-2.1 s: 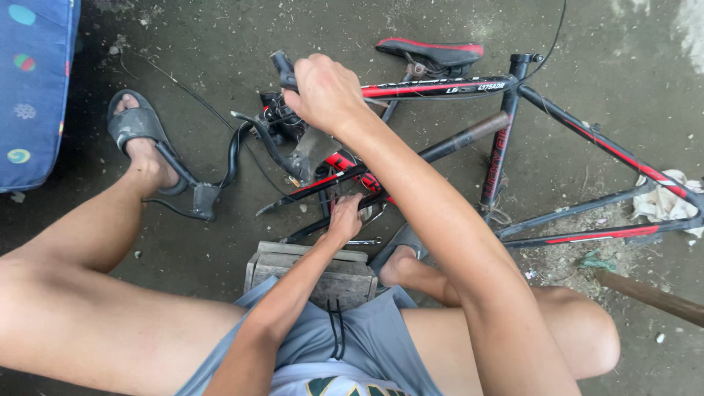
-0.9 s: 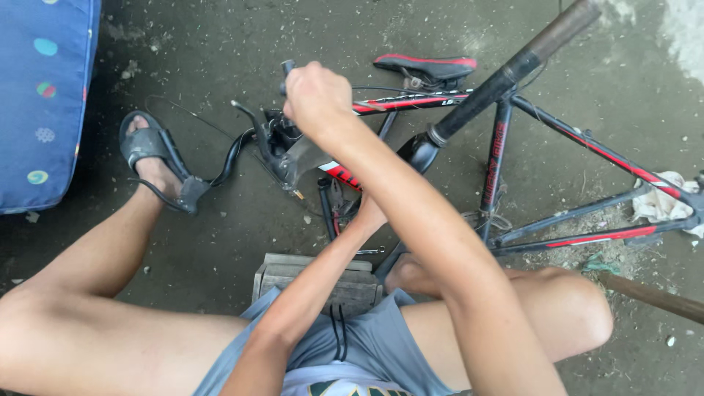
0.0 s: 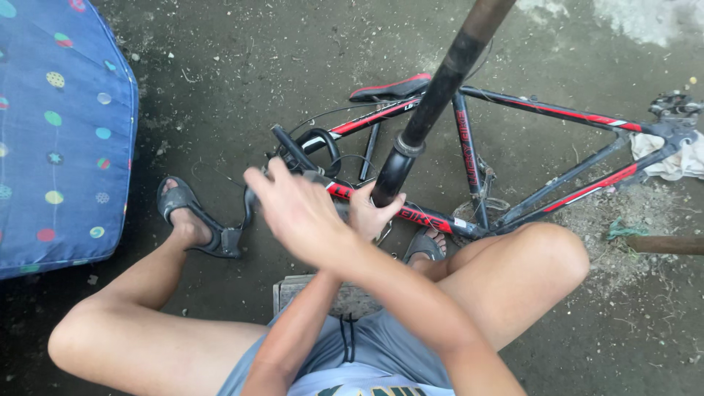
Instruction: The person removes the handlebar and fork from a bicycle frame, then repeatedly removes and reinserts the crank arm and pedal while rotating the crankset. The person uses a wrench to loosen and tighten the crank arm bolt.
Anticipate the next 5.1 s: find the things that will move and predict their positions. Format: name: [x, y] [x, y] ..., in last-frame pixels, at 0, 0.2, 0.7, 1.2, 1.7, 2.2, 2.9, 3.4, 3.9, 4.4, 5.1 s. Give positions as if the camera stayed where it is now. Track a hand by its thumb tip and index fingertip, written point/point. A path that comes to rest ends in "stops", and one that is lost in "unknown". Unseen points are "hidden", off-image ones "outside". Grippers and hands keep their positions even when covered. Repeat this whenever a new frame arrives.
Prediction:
black and red bicycle fork: [400, 161] [401, 135] [125, 94] [107, 101] [200, 72] [251, 76] [270, 95] stops
black handlebar with brake levers: [288, 160] [288, 160] [289, 160] [283, 162] [299, 170] [299, 184] [297, 180] [292, 166] [291, 131] [297, 136] [316, 81]
left hand: [404, 197]/[394, 198] [412, 186]/[401, 187] [206, 202]/[191, 198] [149, 110]/[137, 117] [220, 93]/[199, 81] [256, 102]/[244, 94] [196, 168]/[206, 184] [225, 238]/[221, 235] [164, 150]/[163, 148] [160, 84]/[160, 75] outside
right hand: [275, 208]/[262, 183] [372, 313]/[357, 269] [345, 154]/[342, 148] [326, 192]/[341, 178] [371, 199]/[386, 194] [385, 197]/[404, 197] [377, 193]/[381, 204] [370, 196]/[372, 202] [373, 183]/[369, 195] [356, 203]/[348, 221] [218, 125]/[208, 130]

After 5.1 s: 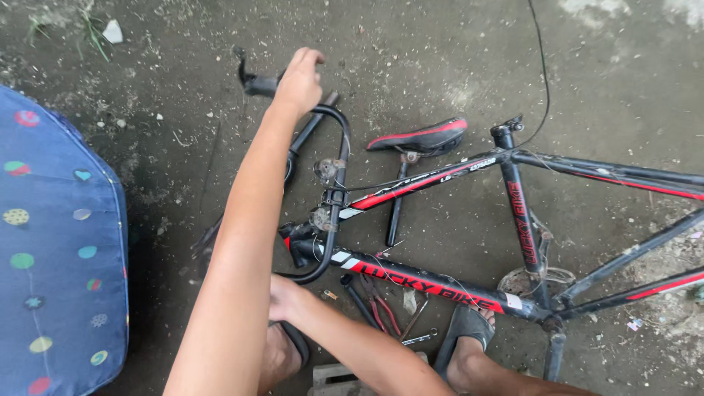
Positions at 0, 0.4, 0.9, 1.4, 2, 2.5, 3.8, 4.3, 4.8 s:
black handlebar with brake levers: [336, 196] [326, 204] [322, 236] [343, 210] stops
black and red bicycle frame: [524, 225] [524, 225] [524, 225] [545, 222] [516, 229] [535, 238] [533, 203] [525, 195] [520, 194]
crankset with grey pedals: [536, 289] [536, 289] [536, 289] [536, 289] [536, 289] [536, 289] [623, 302] [649, 311] [698, 320]
left hand: [313, 80]/[320, 64] [344, 137]/[344, 115] [353, 230]/[352, 211] [378, 274]/[373, 268] [371, 268]/[378, 267] [382, 269]/[387, 276] [497, 317]/[474, 274] [508, 288]/[524, 270] [485, 285]/[502, 234]
right hand: [242, 275]/[233, 283] [202, 236]/[208, 228] [306, 310]/[300, 293] [674, 347]/[664, 355] [589, 378]/[572, 375] [571, 351]/[558, 348] [668, 350]/[654, 322] outside/[700, 289] outside

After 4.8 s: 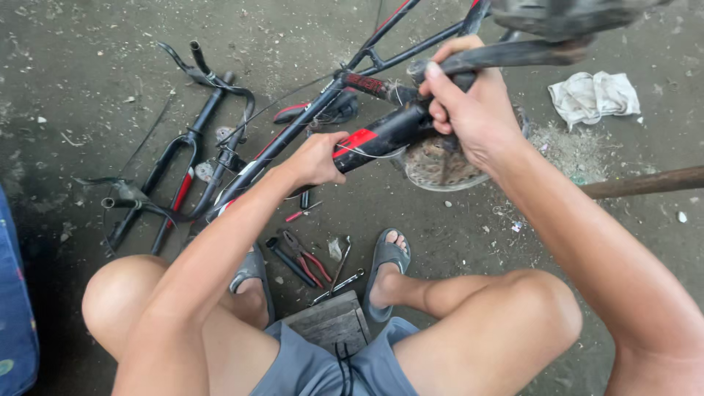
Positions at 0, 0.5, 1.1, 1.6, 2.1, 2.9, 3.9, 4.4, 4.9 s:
black and red bicycle frame: [363, 116] [361, 114] [361, 153] [356, 133] [341, 119] [351, 110] [352, 114] [350, 113] [346, 100]
crankset with grey pedals: [456, 152] [470, 141] [407, 190] [392, 145] [397, 133] [405, 116] [409, 121] [394, 126] [390, 127]
black-handled screwdriver: [453, 110] [414, 111] [385, 136] [376, 97] [363, 160] [346, 245] [349, 246] [350, 247] hidden
left hand: [342, 181]/[348, 139] [319, 177]/[329, 124] [296, 203]/[329, 176] [300, 178]/[307, 133] [300, 171]/[291, 129] [302, 168]/[288, 132] [303, 173]/[289, 133] [301, 169]/[287, 129] [299, 157]/[287, 118]
right hand: [430, 69]/[439, 61] [361, 16]/[377, 29] [358, 75]/[374, 81] [352, 44]/[360, 51] unknown

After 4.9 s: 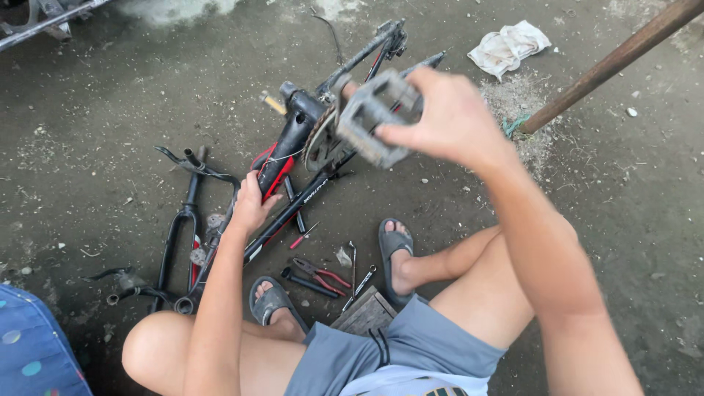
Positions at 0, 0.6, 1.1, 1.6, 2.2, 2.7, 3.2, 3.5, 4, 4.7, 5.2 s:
black and red bicycle frame: [299, 137] [279, 141] [278, 132] [261, 153] [273, 155] [280, 164] [291, 153] [286, 147] [291, 167] [287, 160] [294, 167]
crankset with grey pedals: [328, 136] [304, 129] [328, 119] [287, 122] [302, 126] [317, 166] [329, 143] [321, 144] [329, 179] [327, 159] [336, 172]
black-handled screwdriver: hidden hidden hidden hidden [380, 199] [368, 241] [349, 245] [463, 84] [392, 171] [320, 260] [313, 269]
left hand: [279, 198]/[258, 171] [255, 196]/[230, 172] [232, 191]/[219, 167] [234, 193]/[215, 168] [248, 195]/[228, 171] [256, 224]/[237, 188] [263, 213]/[245, 177] [270, 209]/[241, 166] [268, 214]/[257, 178] [276, 199]/[264, 169] [286, 206]/[273, 171]
right hand: [388, 136]/[410, 93] [364, 173]/[374, 152] [271, 209]/[288, 182] [384, 122]/[402, 99] [343, 189]/[359, 167] [323, 244]/[339, 217] [298, 247]/[305, 232] [435, 90]/[448, 79] [338, 225]/[341, 221] [304, 255]/[315, 251] [306, 269]/[315, 261]

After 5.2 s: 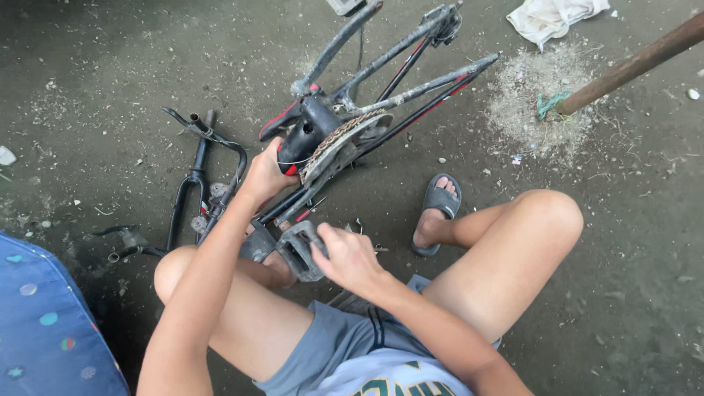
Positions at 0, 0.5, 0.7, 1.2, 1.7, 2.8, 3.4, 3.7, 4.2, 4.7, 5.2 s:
black and red bicycle frame: [308, 137] [305, 123] [307, 119] [329, 139] [332, 132] [332, 132] [322, 137] [320, 135] [331, 131] [332, 133] [332, 125]
crankset with grey pedals: [347, 147] [352, 132] [342, 128] [358, 140] [359, 136] [365, 141] [359, 150] [357, 147] [357, 147] [369, 147] [370, 145]
black-handled screwdriver: [322, 244] [484, 114] [499, 97] [348, 246] [561, 96] [558, 103] [358, 232] [371, 227] [428, 143] [428, 129] [423, 133]
left hand: [300, 178]/[288, 142] [292, 178]/[268, 144] [291, 176]/[271, 141] [304, 191]/[289, 159] [305, 188]/[288, 158] [307, 187]/[287, 157] [298, 190]/[284, 140] [298, 189]/[286, 128] [311, 171]/[309, 124] [310, 168]/[304, 131] [341, 178]/[340, 147]
right hand: [315, 245]/[324, 237] [455, 110]/[466, 107] [473, 98]/[484, 97] [332, 240]/[338, 233] [523, 94]/[540, 86] [526, 101]/[538, 92] [348, 231]/[351, 233] [363, 222]/[371, 216] [399, 143]/[393, 107] [413, 125]/[405, 109] [411, 128]/[408, 111]

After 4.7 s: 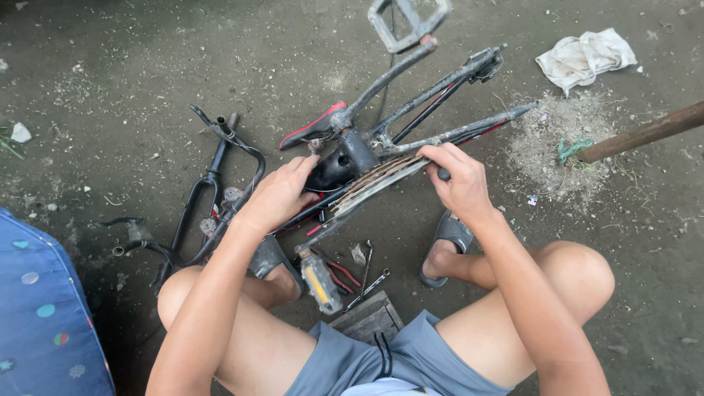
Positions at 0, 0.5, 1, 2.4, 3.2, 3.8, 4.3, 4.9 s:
crankset with grey pedals: [380, 181] [380, 180] [381, 190] [381, 198] stops
black-handled screwdriver: [443, 175] [435, 175] [478, 165] [385, 129] [389, 125] [391, 129] [389, 132] [384, 134]
left hand: [317, 195]/[316, 157] [352, 215]/[352, 180] [347, 228]/[353, 188] [343, 234]/[352, 170] [348, 235]/[350, 156] [350, 244]/[334, 146] stops
right hand: [428, 168]/[423, 152] [423, 168]/[423, 152] [461, 165]/[470, 142] [397, 141]/[383, 110] [377, 140]/[394, 116] [375, 147]/[390, 118] [371, 144]/[393, 121] [383, 151]/[380, 126]

